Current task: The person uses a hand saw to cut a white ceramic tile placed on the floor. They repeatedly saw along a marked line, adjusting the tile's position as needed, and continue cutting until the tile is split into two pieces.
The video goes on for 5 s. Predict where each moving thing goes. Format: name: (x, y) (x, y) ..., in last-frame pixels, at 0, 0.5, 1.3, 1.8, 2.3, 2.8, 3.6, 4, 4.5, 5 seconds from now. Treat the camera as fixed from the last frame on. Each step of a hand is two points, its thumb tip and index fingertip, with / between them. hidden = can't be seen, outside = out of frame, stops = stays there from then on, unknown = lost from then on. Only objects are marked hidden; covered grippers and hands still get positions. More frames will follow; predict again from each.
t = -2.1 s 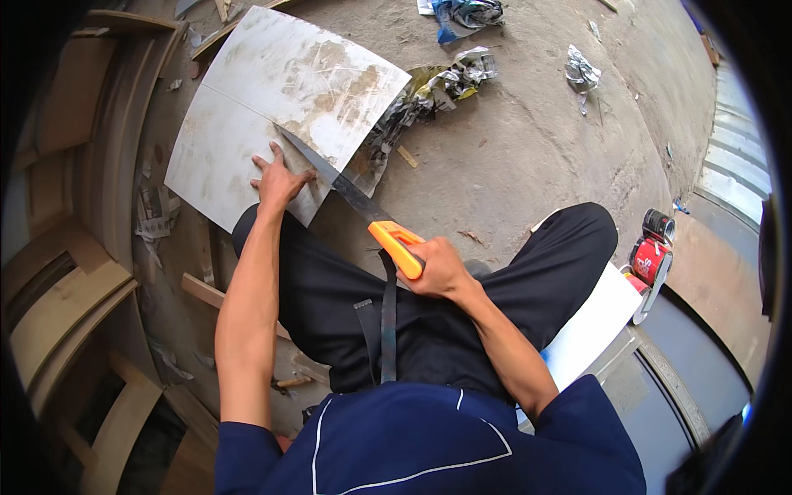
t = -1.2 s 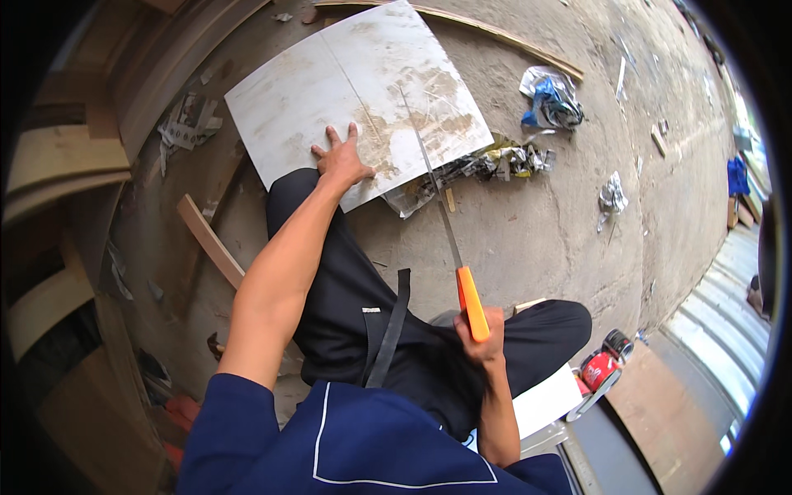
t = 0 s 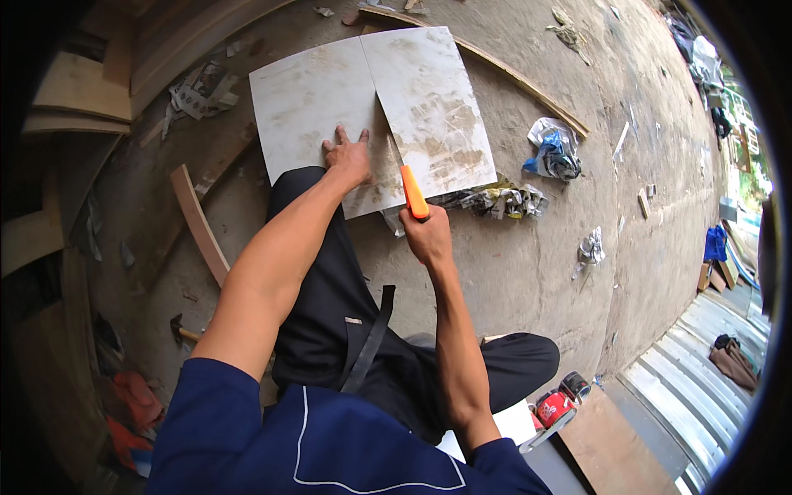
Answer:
hand saw with orange handle: (395, 145) (399, 166) (400, 169) (405, 189) (406, 217) (411, 228) (404, 224) stops
left hand: (368, 181)/(365, 129) (367, 183)/(361, 131) (362, 179)/(359, 128) (361, 183)/(354, 131) (359, 180)/(350, 126) stops
right hand: (402, 211)/(412, 222) (405, 241)/(414, 250) (399, 241)/(409, 248) (403, 269)/(411, 273) (400, 295)/(411, 299) (406, 301)/(413, 300) (397, 299)/(403, 290) stops

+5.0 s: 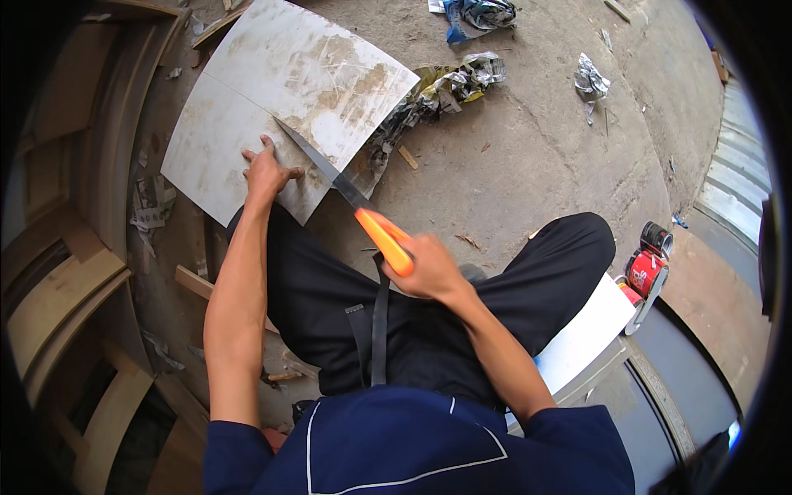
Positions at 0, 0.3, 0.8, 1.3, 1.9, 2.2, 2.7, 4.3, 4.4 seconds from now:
hand saw with orange handle: (345, 189) (333, 181) (357, 200) (358, 198) (314, 149) (343, 185) (328, 154) (360, 197) (356, 197)
right hand: (383, 266)/(392, 255) (373, 261)/(377, 251) (397, 273)/(399, 262) (399, 274)/(405, 263) (347, 216)/(360, 210) (383, 262)/(389, 252) (374, 217)/(380, 205) (393, 264)/(397, 253) (392, 264)/(395, 253)

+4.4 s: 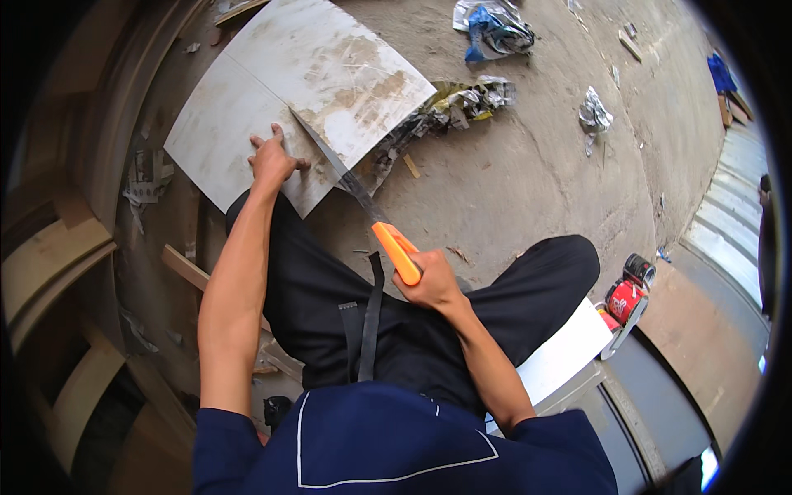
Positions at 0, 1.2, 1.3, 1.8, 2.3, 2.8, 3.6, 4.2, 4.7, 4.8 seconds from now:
hand saw with orange handle: (361, 197) (372, 196) (373, 197) (360, 179) (355, 176) (335, 152) (329, 146) (316, 132) (357, 154) (330, 137)
left hand: (308, 164)/(274, 122) (314, 163)/(286, 120) (315, 161)/(288, 118) (320, 159)/(290, 116) (321, 162)/(296, 115) (319, 159)/(294, 114) (323, 159)/(291, 115) (338, 187)/(293, 122) (342, 181)/(298, 121) (341, 174)/(295, 121)
right hand: (388, 267)/(392, 256) (393, 246)/(406, 251) (404, 263)/(414, 268) (390, 240)/(404, 245) (383, 245)/(399, 251) (362, 211)/(378, 224) (353, 200)/(366, 208) (343, 185)/(358, 186) (395, 217)/(411, 225) (374, 200)/(391, 208)

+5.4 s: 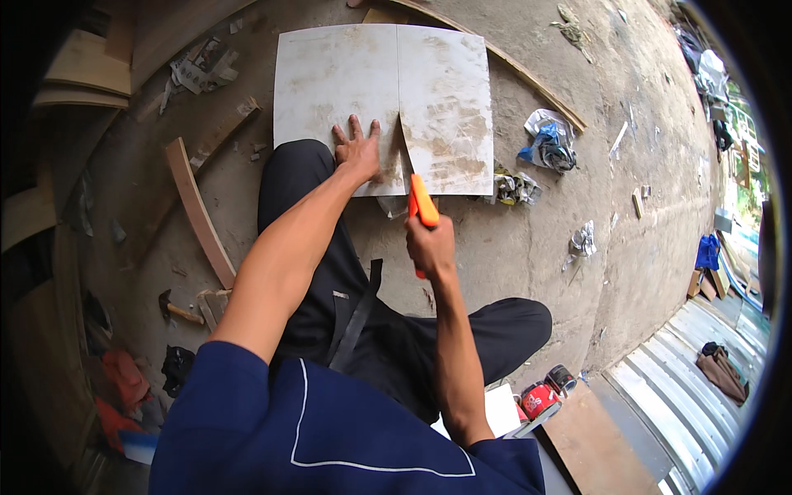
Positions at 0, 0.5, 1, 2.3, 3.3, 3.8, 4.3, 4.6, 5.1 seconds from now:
hand saw with orange handle: (411, 166) (407, 151) (402, 147) (405, 187) (402, 165) (439, 231) (558, 262) (559, 273) (551, 253)
left hand: (379, 179)/(374, 121) (363, 176)/(381, 133) (375, 190)/(378, 126) (370, 188)/(369, 137) (370, 185)/(369, 145) (369, 177)/(370, 128) (404, 142)/(387, 115) (402, 155)/(409, 124) (298, 92)/(259, 101)
right hand: (407, 221)/(411, 238) (406, 197)/(410, 211) (397, 207)/(401, 217) (399, 255)/(404, 269) (392, 227)/(398, 242) (442, 304)/(447, 315) (535, 305)/(531, 315) (534, 324)/(529, 336) (531, 303)/(525, 311)

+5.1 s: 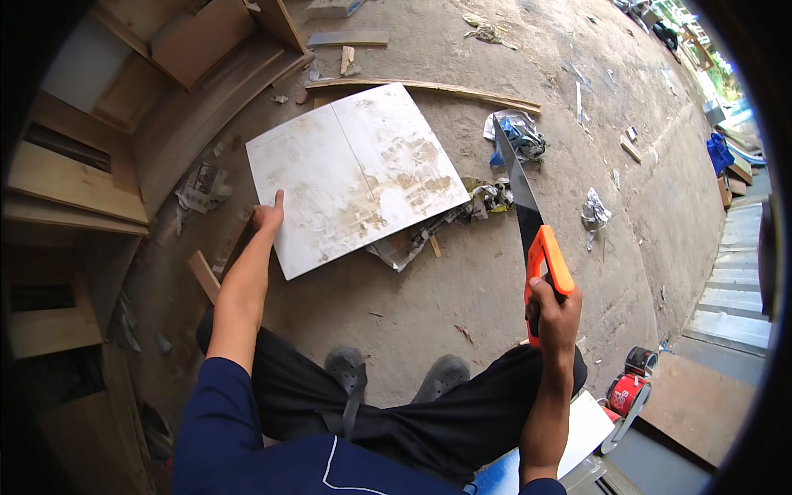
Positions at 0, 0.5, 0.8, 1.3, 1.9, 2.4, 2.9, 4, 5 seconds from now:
hand saw with orange handle: (530, 220) (530, 169) (510, 139) (407, 172) (477, 154) (468, 181) (467, 232) (455, 183) (485, 216)
stained white tile: (354, 173) (341, 196) (316, 214) (305, 238) (329, 224) (330, 227) (333, 226) (339, 232) (342, 230)
left hand: (283, 191)/(256, 209) (275, 222)/(277, 241) (258, 273)/(277, 276) (295, 315)/(316, 314) (370, 275)/(389, 285) (290, 193)/(272, 184) (292, 175)/(268, 160) (290, 271)/(269, 291) (278, 190)/(260, 180)
right hand: (536, 279)/(535, 291) (520, 209)/(526, 230) (485, 189)/(502, 202) (426, 220)/(434, 213) (478, 202)/(485, 196) (454, 239)/(469, 230) (422, 279)/(441, 276) (442, 232)/(452, 212) (450, 267)/(470, 254)

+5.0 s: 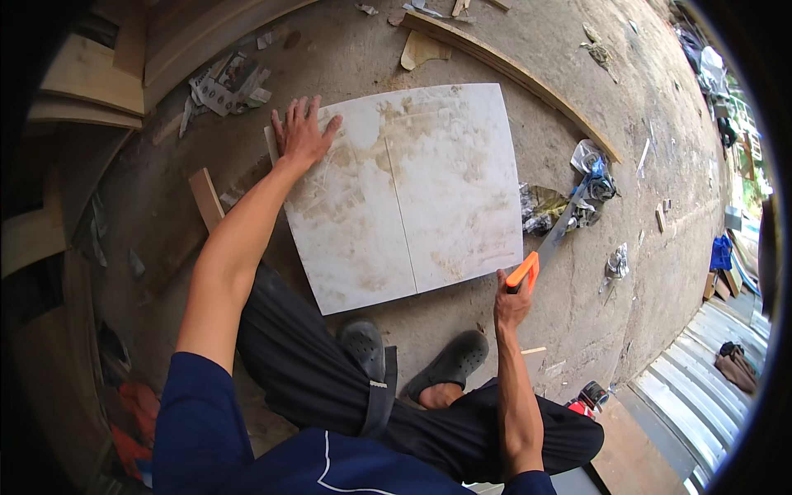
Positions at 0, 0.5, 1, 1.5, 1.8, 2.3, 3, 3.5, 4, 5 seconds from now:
hand saw with orange handle: (551, 239) (544, 248) (548, 241) (559, 255) (552, 254) (568, 221) (507, 184) (499, 165) (428, 160) (422, 189)
stained white tile: (402, 193) (401, 197) (402, 196) (426, 197) stops
left hand: (336, 118)/(313, 96) (342, 126)/(319, 107) (341, 125)/(317, 110) (371, 120)/(347, 102) (378, 120)/(363, 98) (395, 137)/(372, 103) (396, 138)/(368, 108) (401, 135)/(370, 106) (397, 129)/(363, 106) (393, 137)/(363, 102)
right hand: (500, 272)/(521, 266) (493, 264)/(518, 261) (492, 257)/(512, 252) (510, 265)/(520, 265) (508, 274)/(525, 269) (521, 263)/(540, 251) (483, 233)/(482, 226) (484, 218)/(478, 235) (431, 223)/(435, 231) (421, 248)/(423, 248)

